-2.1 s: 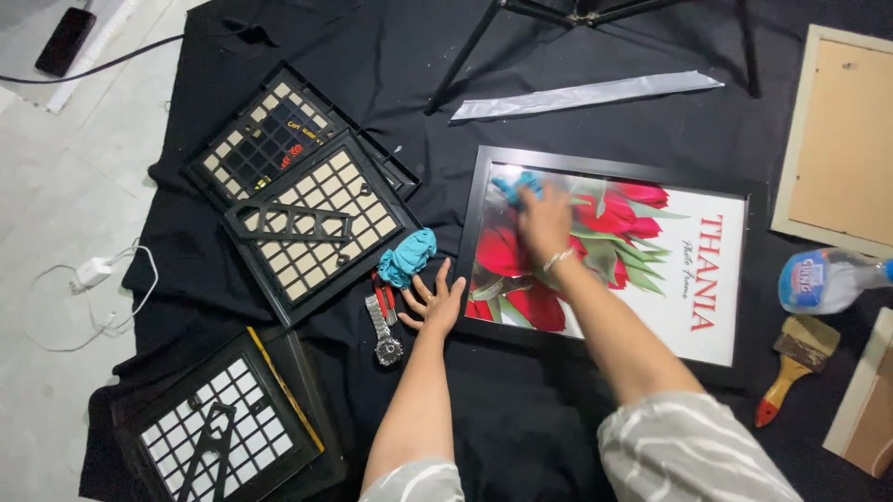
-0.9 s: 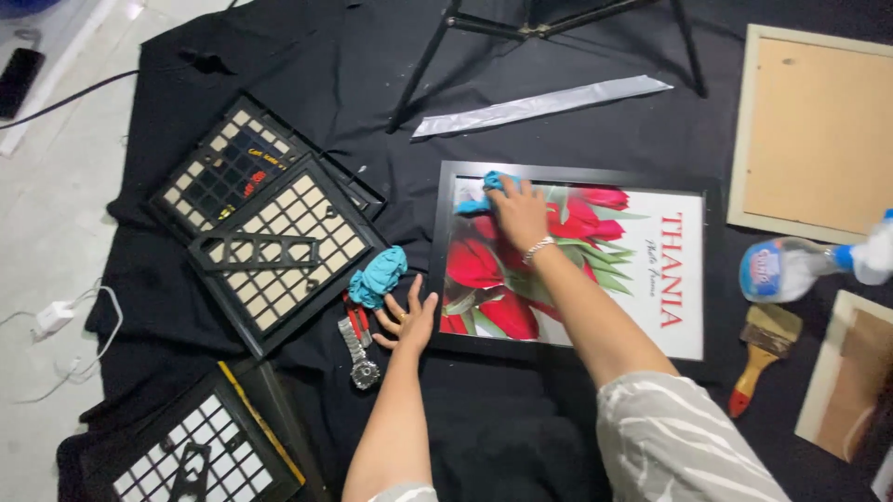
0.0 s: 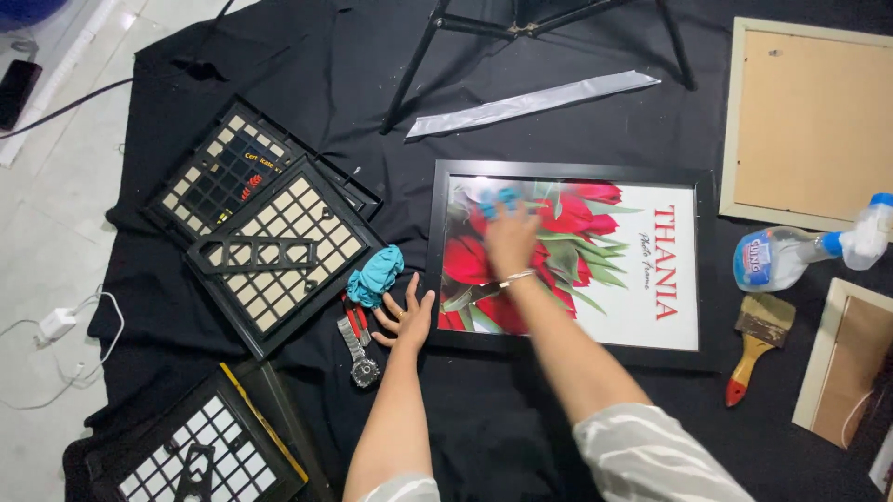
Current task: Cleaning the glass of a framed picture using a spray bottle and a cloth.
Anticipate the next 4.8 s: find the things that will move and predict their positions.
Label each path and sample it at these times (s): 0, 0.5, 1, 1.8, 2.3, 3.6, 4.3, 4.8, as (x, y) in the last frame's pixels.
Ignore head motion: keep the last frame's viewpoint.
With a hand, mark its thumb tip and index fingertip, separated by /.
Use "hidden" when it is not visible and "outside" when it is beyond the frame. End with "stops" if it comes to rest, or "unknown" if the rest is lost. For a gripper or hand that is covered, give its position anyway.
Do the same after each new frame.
blue cleaning cloth: (502, 202) (569, 236) (575, 245) (677, 288) (473, 275) (437, 297) (653, 317) (461, 292)
right hand: (500, 226)/(497, 205) (579, 257)/(571, 236) (572, 273)/(576, 248) (668, 304)/(676, 280) (474, 300)/(471, 278) (439, 321)/(437, 314) (655, 335)/(648, 324) (464, 316)/(460, 306)

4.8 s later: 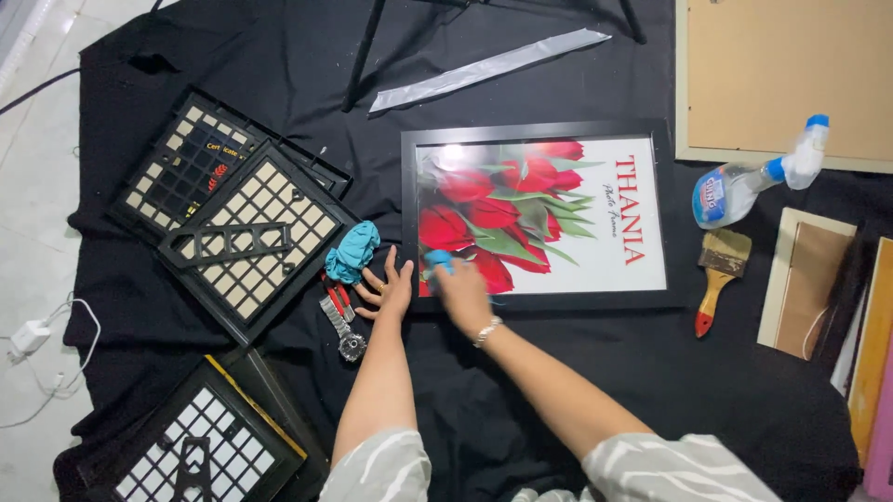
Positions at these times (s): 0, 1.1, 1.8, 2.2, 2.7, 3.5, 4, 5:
blue cleaning cloth: (440, 262) (630, 243) (614, 142) (457, 154) (426, 211) (466, 155) (488, 259) (538, 224)
right hand: (445, 285)/(440, 275) (641, 253)/(640, 243) (608, 159)/(627, 142) (457, 179)/(459, 154) (433, 236)/(422, 220) (483, 176)/(471, 161) (505, 268)/(497, 260) (562, 231)/(547, 226)

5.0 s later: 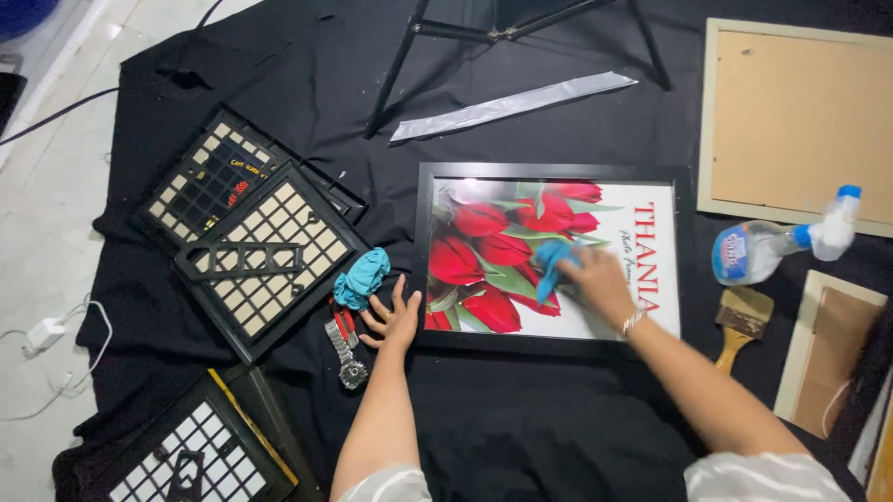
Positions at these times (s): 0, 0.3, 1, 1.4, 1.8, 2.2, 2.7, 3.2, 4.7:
blue cleaning cloth: (553, 262) (597, 188) (599, 252) (623, 192) (619, 314) (638, 200) (636, 253) (628, 298) (450, 287)
left hand: (414, 293)/(399, 279) (416, 292)/(400, 279) (414, 294)/(398, 280) (414, 293)/(399, 280) (413, 291)/(399, 279) (414, 294)/(397, 282) (408, 292)/(394, 280) (412, 292)/(397, 278) (450, 318)/(445, 291)
right hand: (576, 271)/(561, 264) (617, 208)/(606, 187) (621, 262)/(602, 252) (639, 210)/(626, 191) (637, 333)/(618, 320) (654, 216)/(652, 203) (643, 261)/(653, 254) (635, 311)/(645, 293) (663, 296)/(673, 288)

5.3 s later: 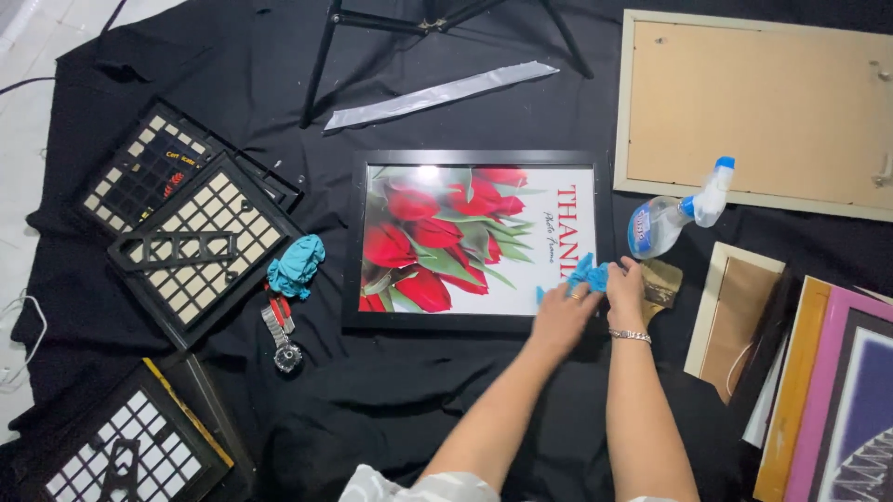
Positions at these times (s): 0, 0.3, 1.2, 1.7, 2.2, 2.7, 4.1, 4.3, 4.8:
blue cleaning cloth: (583, 278) (476, 257) (578, 252) (367, 221) (576, 239) (369, 216) (379, 165) (408, 174) (462, 170)
left hand: (581, 308)/(596, 296) (463, 279)/(474, 264) (566, 276)/(580, 268) (377, 250)/(370, 228) (574, 267)/(583, 256) (377, 247)/(373, 227) (392, 190)/(388, 174) (403, 189)/(406, 179) (460, 190)/(463, 184)
right hand: (613, 262)/(624, 260) (603, 263)/(619, 258) (606, 261)/(611, 239) (580, 261)/(596, 239) stops

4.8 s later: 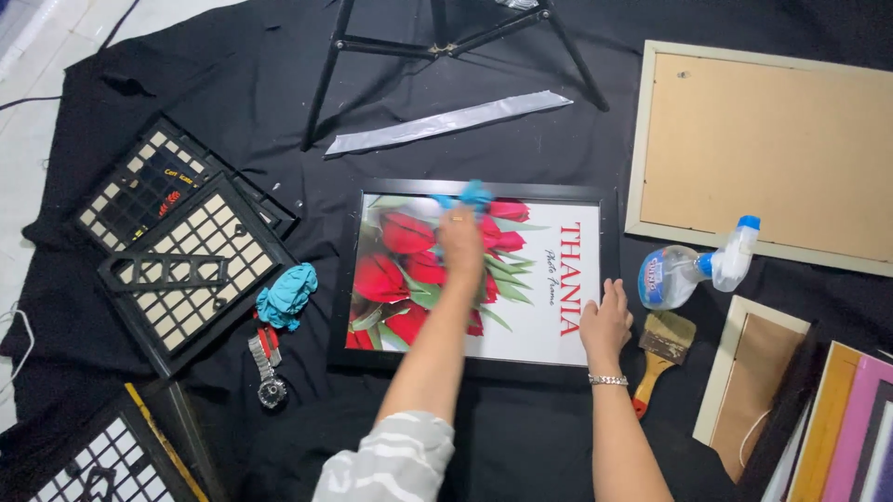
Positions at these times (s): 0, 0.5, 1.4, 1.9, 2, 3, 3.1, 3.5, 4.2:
blue cleaning cloth: (469, 199) (587, 235) (532, 214) (514, 289) (506, 335) (469, 261) (460, 297) (454, 276) (421, 296)
left hand: (466, 220)/(469, 214) (576, 272)/(593, 248) (523, 226)/(530, 225) (508, 305)/(517, 303) (500, 348)/(507, 346) (451, 278)/(464, 273) (441, 314)/(456, 310) (432, 285)/(445, 279) (404, 310)/(416, 308)
right hand: (594, 305)/(609, 280) (601, 300)/(608, 280) (602, 288)/(607, 279) (598, 293)/(606, 279) (598, 295)/(606, 280) (592, 304)/(610, 279) stops

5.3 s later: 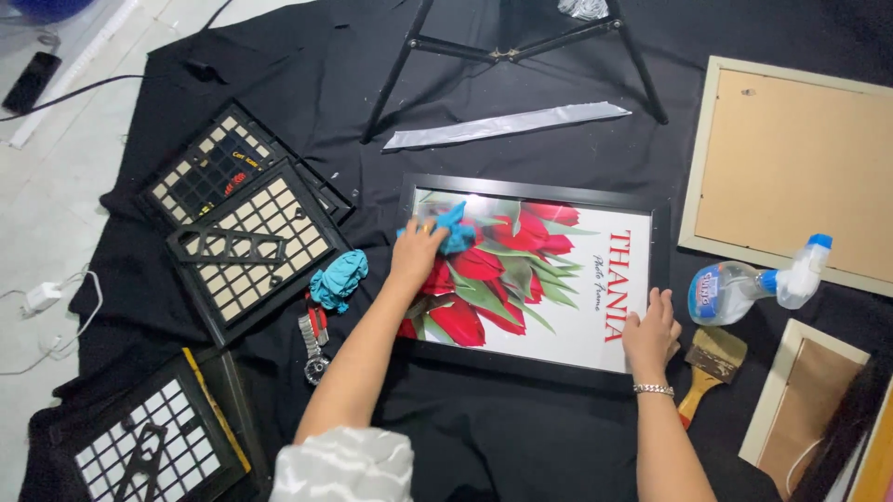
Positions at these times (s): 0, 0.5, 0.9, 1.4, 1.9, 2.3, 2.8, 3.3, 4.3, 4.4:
blue cleaning cloth: (451, 230) (437, 303) (434, 194) (511, 201) (639, 238) (453, 229) (557, 266) (564, 289) (623, 330) (623, 333)
left hand: (431, 241)/(443, 236) (416, 316)/(428, 304) (421, 215)/(424, 202) (519, 230)/(515, 216) (625, 258)/(634, 249) (453, 254)/(456, 245) (556, 299)/(565, 285) (547, 314)/(560, 302) (627, 364)/(635, 351) (619, 359)/(627, 353)
right hand: (636, 316)/(656, 290) (635, 313)/(654, 288) (633, 316)/(655, 290) (628, 318)/(656, 293) (634, 319)/(657, 293) (634, 320)/(657, 294) (647, 304)/(657, 291) (660, 299)/(663, 290) (673, 296)/(668, 293) (676, 296)/(668, 291)

